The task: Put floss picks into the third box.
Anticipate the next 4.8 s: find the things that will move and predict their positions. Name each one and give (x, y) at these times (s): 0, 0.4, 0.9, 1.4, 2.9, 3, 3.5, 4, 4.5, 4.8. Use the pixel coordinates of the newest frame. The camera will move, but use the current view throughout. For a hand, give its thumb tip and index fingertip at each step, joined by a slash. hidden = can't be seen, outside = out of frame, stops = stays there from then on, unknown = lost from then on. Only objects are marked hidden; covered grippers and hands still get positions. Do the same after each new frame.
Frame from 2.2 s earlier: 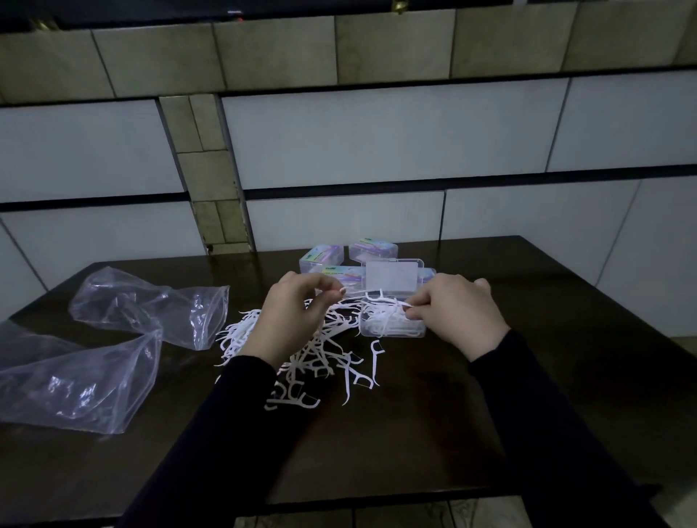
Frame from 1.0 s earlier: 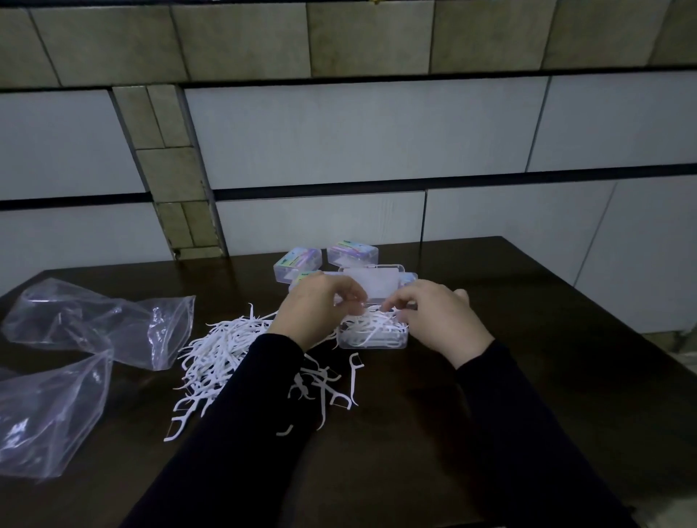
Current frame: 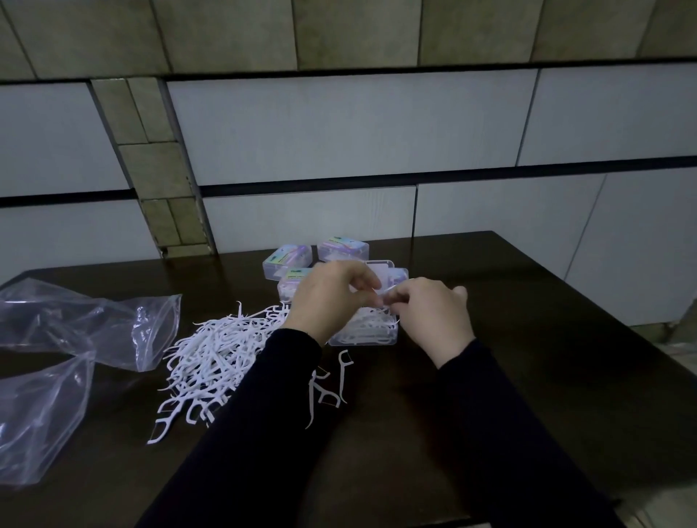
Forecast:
left hand: (383, 298)/(381, 289) (368, 299)/(372, 299) (357, 329)/(347, 318) (340, 307)/(339, 297) (344, 317)/(339, 318) (350, 315)/(345, 315) (362, 304)/(368, 288) (340, 312)/(340, 302) (321, 301)/(325, 306) (301, 339)/(308, 316)
right hand: (391, 297)/(381, 296) (394, 298)/(387, 280) (367, 304)/(371, 302) (374, 296)/(367, 287) (381, 302)/(379, 297) (380, 302)/(379, 296) (389, 298)/(391, 290) (383, 300)/(379, 294) (349, 301)/(354, 297) (325, 358)/(368, 353)

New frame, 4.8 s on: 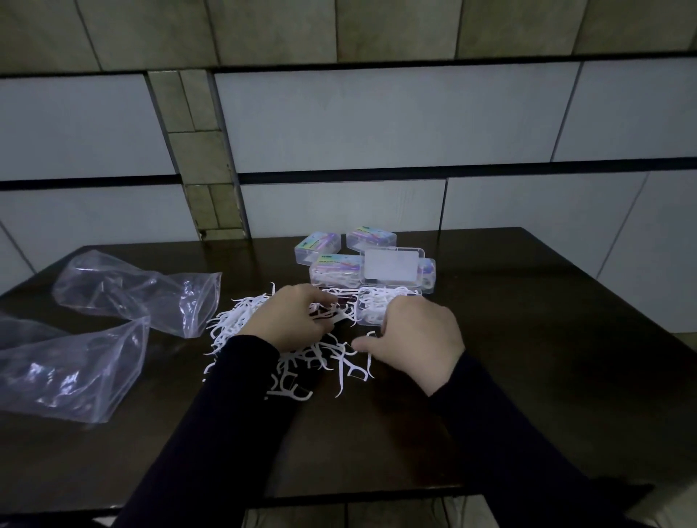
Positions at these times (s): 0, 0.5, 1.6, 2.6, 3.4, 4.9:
white floss pick: (369, 360) hidden (376, 300) hidden hidden hidden
left hand: (331, 319)/(337, 299) (327, 306)/(339, 291) (333, 280)/(328, 280) (383, 283)/(378, 277) (365, 293)/(365, 299) (383, 279)/(383, 254)
right hand: (354, 337)/(395, 334) (367, 325)/(363, 322) (377, 293)/(370, 291) (412, 283)/(419, 276) (396, 289)/(394, 290) (399, 324)/(415, 278)

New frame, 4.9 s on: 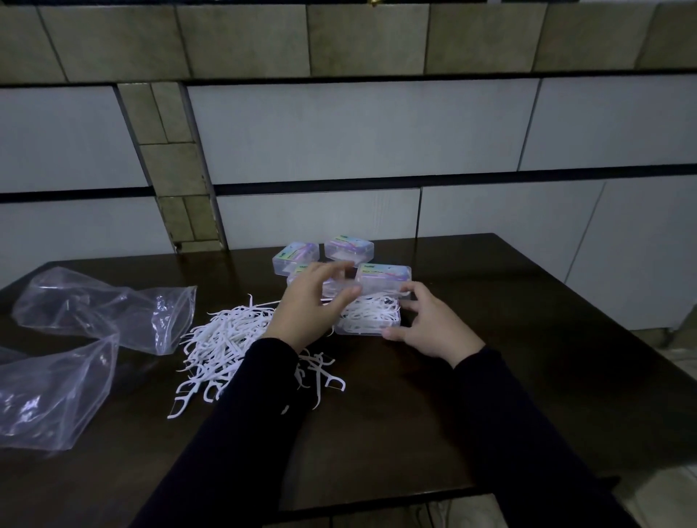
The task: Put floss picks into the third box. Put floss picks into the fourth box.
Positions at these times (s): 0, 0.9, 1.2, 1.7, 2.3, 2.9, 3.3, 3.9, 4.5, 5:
clear plastic floss box with pastel label: (368, 314) (375, 312) (375, 312) (382, 310) (389, 282) stops
clear plastic floss box with pastel label: (348, 249) (348, 249) (348, 249) (348, 249) (348, 249) (351, 245) (350, 228) (357, 276) (379, 308) (387, 304)
left hand: (360, 288)/(359, 263) (376, 314)/(382, 301) (373, 318)/(382, 303) (372, 312)/(381, 298) (346, 253)/(350, 250) (330, 240)/(338, 231) (333, 231)/(337, 214) (350, 278)/(348, 263) (372, 314)/(369, 294) (399, 315)/(381, 300)
right hand: (378, 331)/(393, 286) (379, 328)/(396, 292) (380, 326)/(397, 292) (392, 322)/(408, 289) (365, 266)/(371, 245) (353, 256)/(370, 252) (351, 236)/(372, 228) (372, 288)/(385, 264) (392, 322)/(401, 286) (391, 326)/(402, 287)

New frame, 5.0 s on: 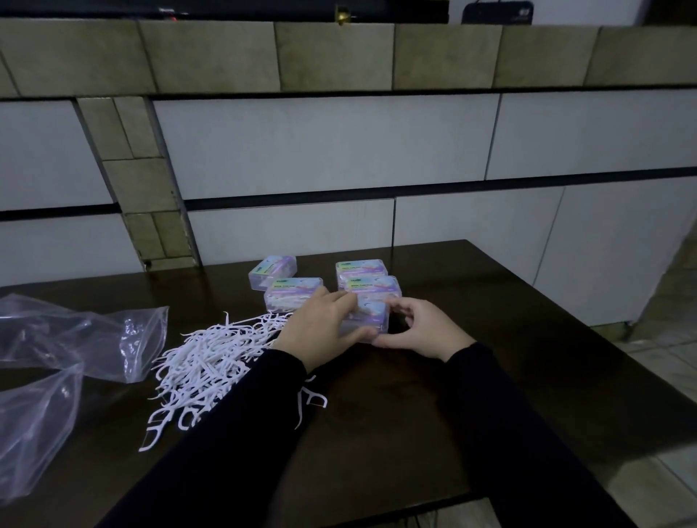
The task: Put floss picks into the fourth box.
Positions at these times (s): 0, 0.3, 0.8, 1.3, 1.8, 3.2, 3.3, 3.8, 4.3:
clear plastic floss box with pastel label: (365, 317) (369, 320) (356, 326) (358, 327) (361, 330) (355, 330) stops
small bunch of white floss picks: hidden hidden hidden hidden hidden (206, 345) (206, 345) (203, 328) (201, 301)
white floss pick: hidden hidden hidden hidden hidden hidden hidden (244, 328) (250, 308)
left hand: (377, 327)/(359, 313) (374, 319)/(363, 306) (346, 291)/(338, 291) (334, 298)/(338, 267) (322, 319)/(329, 299) (205, 349)/(181, 354) (204, 348)/(177, 362) (190, 327)/(191, 336) (192, 306)/(192, 308)
right hand: (370, 339)/(379, 298) (369, 342)/(374, 304) (368, 350)/(378, 306) (374, 347)/(380, 303) (371, 350)/(389, 315) (245, 344)/(229, 327) (243, 341)/(231, 326) (241, 327)/(241, 319) (251, 310)/(254, 304)

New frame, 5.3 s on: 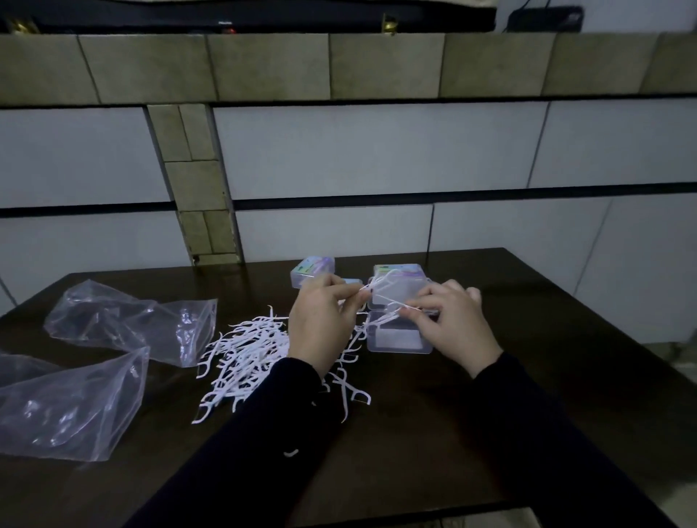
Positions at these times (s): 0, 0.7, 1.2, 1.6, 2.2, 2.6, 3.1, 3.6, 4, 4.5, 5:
small bunch of white floss picks: (376, 292) (401, 310) (405, 334) stops
white floss pick: (401, 305) (403, 324) hidden hidden hidden hidden hidden hidden hidden hidden hidden
left hand: (367, 287)/(362, 281) (391, 303)/(390, 300) (392, 308)/(394, 304) (382, 321)/(381, 318) (381, 315)/(380, 313) (410, 320)/(411, 314) (386, 323)/(389, 321) (410, 329)/(408, 329) (395, 325)/(397, 324) (333, 309)/(334, 312) (306, 354)/(286, 330)
right hand: (400, 303)/(399, 301) (405, 322)/(408, 308) (420, 311)/(406, 304) (405, 316)/(411, 314) (407, 324)/(422, 311) (403, 340)/(418, 302) (404, 340)/(419, 303) (404, 341)/(417, 305) (405, 342)/(418, 304) (365, 348)/(375, 332) (317, 365)/(344, 344)

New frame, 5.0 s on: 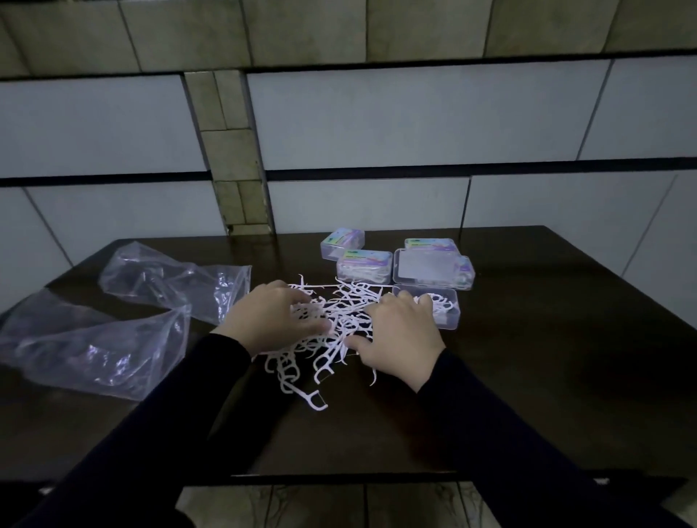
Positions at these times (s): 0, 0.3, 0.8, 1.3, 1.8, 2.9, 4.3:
white floss pick: hidden hidden hidden hidden (313, 321) (363, 249) (411, 304)
few white floss picks: hidden hidden hidden (348, 315) (353, 306) (404, 250) (424, 306)
left hand: (331, 321)/(312, 297) (322, 318)/(302, 302) (308, 315)/(292, 321) (305, 309)/(296, 322) (314, 308)/(296, 318) (357, 257)/(348, 256) (405, 285)/(404, 274)
right hand: (342, 331)/(369, 313) (324, 325)/(363, 316) (333, 322)/(360, 322) (351, 315)/(358, 316) (350, 298)/(359, 302) (408, 245)/(409, 243) (427, 279)/(427, 257)

